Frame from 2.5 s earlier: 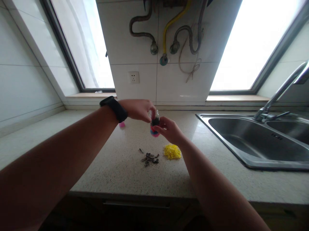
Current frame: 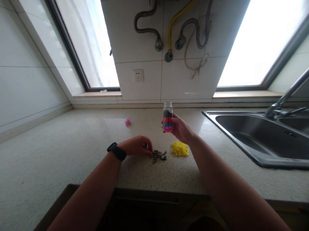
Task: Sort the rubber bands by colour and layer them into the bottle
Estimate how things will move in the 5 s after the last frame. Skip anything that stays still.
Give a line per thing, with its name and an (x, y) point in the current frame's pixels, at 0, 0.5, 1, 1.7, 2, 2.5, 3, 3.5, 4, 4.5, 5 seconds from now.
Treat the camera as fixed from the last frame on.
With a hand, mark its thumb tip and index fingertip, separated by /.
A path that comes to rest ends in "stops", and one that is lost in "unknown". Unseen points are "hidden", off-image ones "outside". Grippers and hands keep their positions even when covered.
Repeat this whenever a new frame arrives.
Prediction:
small clear bottle: (168, 117) (167, 117) (166, 118) (161, 123) (162, 123) (162, 122) (162, 122) (163, 120) (163, 121) (161, 122) (160, 122)
bunch of black rubber bands: (156, 155) (155, 156) (154, 155) (147, 110) (156, 109) (158, 109) hidden hidden hidden hidden hidden
single black rubber band: hidden hidden hidden (153, 172) (153, 172) (153, 172) (153, 172) (153, 172) (153, 172) (153, 172) (157, 165)
single black rubber band: hidden hidden hidden hidden (154, 113) (151, 140) (151, 140) (151, 140) (154, 145) hidden hidden
left hand: (153, 155)/(152, 153) (156, 165)/(159, 154) (153, 155)/(156, 155) (148, 109)/(150, 107) (156, 108)/(160, 107) (155, 110)/(161, 108) (156, 107)/(162, 103) (153, 139)/(149, 140) (153, 145)/(151, 146) (154, 169)/(151, 172) (155, 165)/(154, 167)
right hand: (171, 119)/(167, 116) (170, 119)/(165, 116) (169, 120)/(165, 117) (163, 126)/(160, 123) (164, 126)/(160, 122) (164, 125)/(160, 122) (164, 125)/(160, 122) (165, 124)/(162, 120) (165, 124)/(162, 120) (163, 126)/(160, 122) (163, 127)/(160, 122)

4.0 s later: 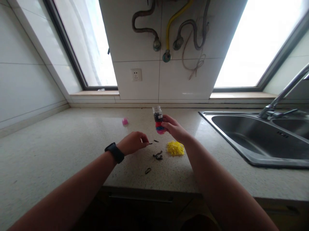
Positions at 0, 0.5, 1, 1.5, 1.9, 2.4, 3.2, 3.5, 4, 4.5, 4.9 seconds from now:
bunch of black rubber bands: (158, 155) (158, 155) (158, 155) (158, 156) (158, 156) (159, 154) (161, 155) (162, 155) (159, 153) (144, 114) (148, 110)
single black rubber band: (148, 171) (148, 170) (152, 164) hidden hidden hidden hidden hidden hidden hidden hidden
left hand: (149, 144)/(148, 146) (149, 168)/(146, 171) (150, 164)/(150, 166) (154, 155)/(154, 157) (154, 157)/(153, 159) (150, 150)/(150, 151) (160, 157)/(162, 151) (160, 156)/(163, 155) (155, 153)/(157, 153) (142, 117)/(144, 115) (146, 112)/(148, 113)
right hand: (161, 124)/(158, 120) (159, 126)/(156, 121) (159, 126)/(156, 121) (159, 126)/(155, 121) (158, 127)/(155, 122) (158, 127)/(155, 122) (159, 127)/(156, 121) (159, 126)/(156, 121) (159, 126)/(156, 121) (157, 129)/(154, 124) (157, 129)/(154, 124)

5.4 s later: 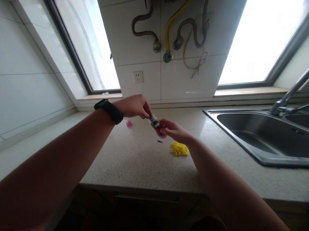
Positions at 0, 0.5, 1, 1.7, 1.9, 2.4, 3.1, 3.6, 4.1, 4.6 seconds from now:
small clear bottle: (158, 126) (158, 125) (162, 121) (162, 121) (161, 122) (161, 123) (160, 124) (161, 123) (167, 122) (170, 120)
single black rubber band: (160, 141) (160, 141) (160, 141) (160, 140) (152, 119) hidden hidden hidden hidden hidden
left hand: (149, 118)/(151, 117) (153, 114)/(154, 114) (147, 110)/(148, 112) (157, 139)/(157, 141) (151, 122)/(150, 123) (152, 113)/(155, 113) (150, 116)/(156, 116) (150, 116)/(158, 115) (156, 120)/(165, 117) (159, 114)/(167, 111)
right hand: (160, 132)/(156, 125) (160, 129)/(156, 124) (163, 126)/(160, 120) (163, 126)/(161, 121) (163, 126)/(161, 122) (162, 127)/(160, 123) (163, 128)/(159, 123) (164, 126)/(160, 122) (170, 121)/(162, 119) (174, 119)/(164, 117)

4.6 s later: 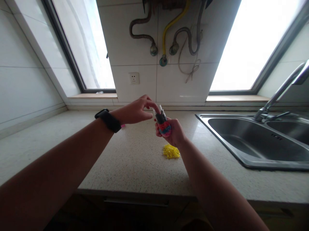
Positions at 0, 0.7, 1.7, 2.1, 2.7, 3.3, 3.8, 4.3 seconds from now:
small clear bottle: (163, 123) (163, 121) (158, 119) (158, 119) (159, 117) (159, 118) (152, 126) (153, 129)
left hand: (152, 116)/(160, 113) (152, 116)/(162, 113) (154, 103)/(157, 110) (155, 106)/(157, 113) (158, 101)/(157, 109) (153, 98)/(155, 101) (155, 136)/(156, 129) (156, 140)/(155, 136)
right hand: (167, 121)/(157, 119) (167, 121)/(157, 119) (159, 126)/(158, 116) (159, 125)/(157, 116) (161, 124)/(158, 115) (160, 123)/(158, 116) (151, 132)/(151, 124) (171, 134)/(169, 131)

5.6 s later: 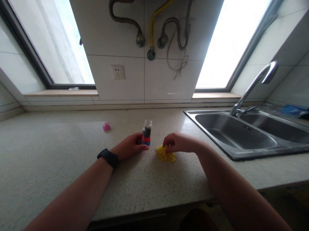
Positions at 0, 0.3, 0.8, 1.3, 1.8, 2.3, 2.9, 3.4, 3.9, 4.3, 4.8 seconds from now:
small clear bottle: (146, 133) (146, 134) (148, 134) (157, 143) stops
bunch of yellow rubber bands: (166, 151) (165, 149) (167, 137) (168, 121) (163, 125) (162, 126) (161, 130) (161, 131) (161, 135) (161, 134) (162, 137)
left hand: (150, 148)/(148, 142) (149, 148)/(148, 142) (150, 150)/(149, 141) (159, 160)/(156, 149) (159, 160)/(155, 149) (157, 158)/(153, 147) stops
right hand: (166, 152)/(164, 149) (166, 149)/(164, 147) (165, 136)/(165, 134) (168, 121)/(169, 118) (162, 126)/(164, 123) (162, 125)/(161, 125) (163, 126)/(160, 129) (163, 126)/(161, 126) (160, 131)/(158, 135) (169, 124)/(161, 128) (162, 131)/(159, 137)

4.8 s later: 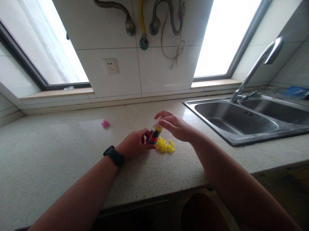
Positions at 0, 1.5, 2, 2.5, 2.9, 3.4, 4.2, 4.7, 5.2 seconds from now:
small clear bottle: (154, 134) (136, 116) (138, 118) (140, 119) (142, 120) (143, 122) (147, 125) (153, 132) (153, 134)
bunch of yellow rubber bands: (158, 128) (136, 111) (139, 113) (141, 113) (143, 115) (144, 116) (148, 120) (156, 127) (156, 128)
bunch of yellow rubber bands: (165, 146) (165, 146) (165, 146) (164, 144) (163, 144) (162, 130) (163, 122) (161, 117) (161, 120)
left hand: (157, 148)/(152, 139) (141, 128)/(137, 125) (143, 130)/(139, 127) (145, 131)/(141, 128) (146, 133)/(143, 129) (147, 135)/(145, 130) (149, 139)/(147, 133) (155, 147)/(150, 139) (155, 148)/(149, 140)
right hand: (158, 122)/(157, 129) (154, 130)/(151, 130) (165, 138)/(163, 138) (164, 148)/(163, 141) (166, 145)/(163, 144) (163, 133)/(164, 131) (164, 125)/(164, 124) (162, 118)/(161, 116) (163, 119)/(157, 121)

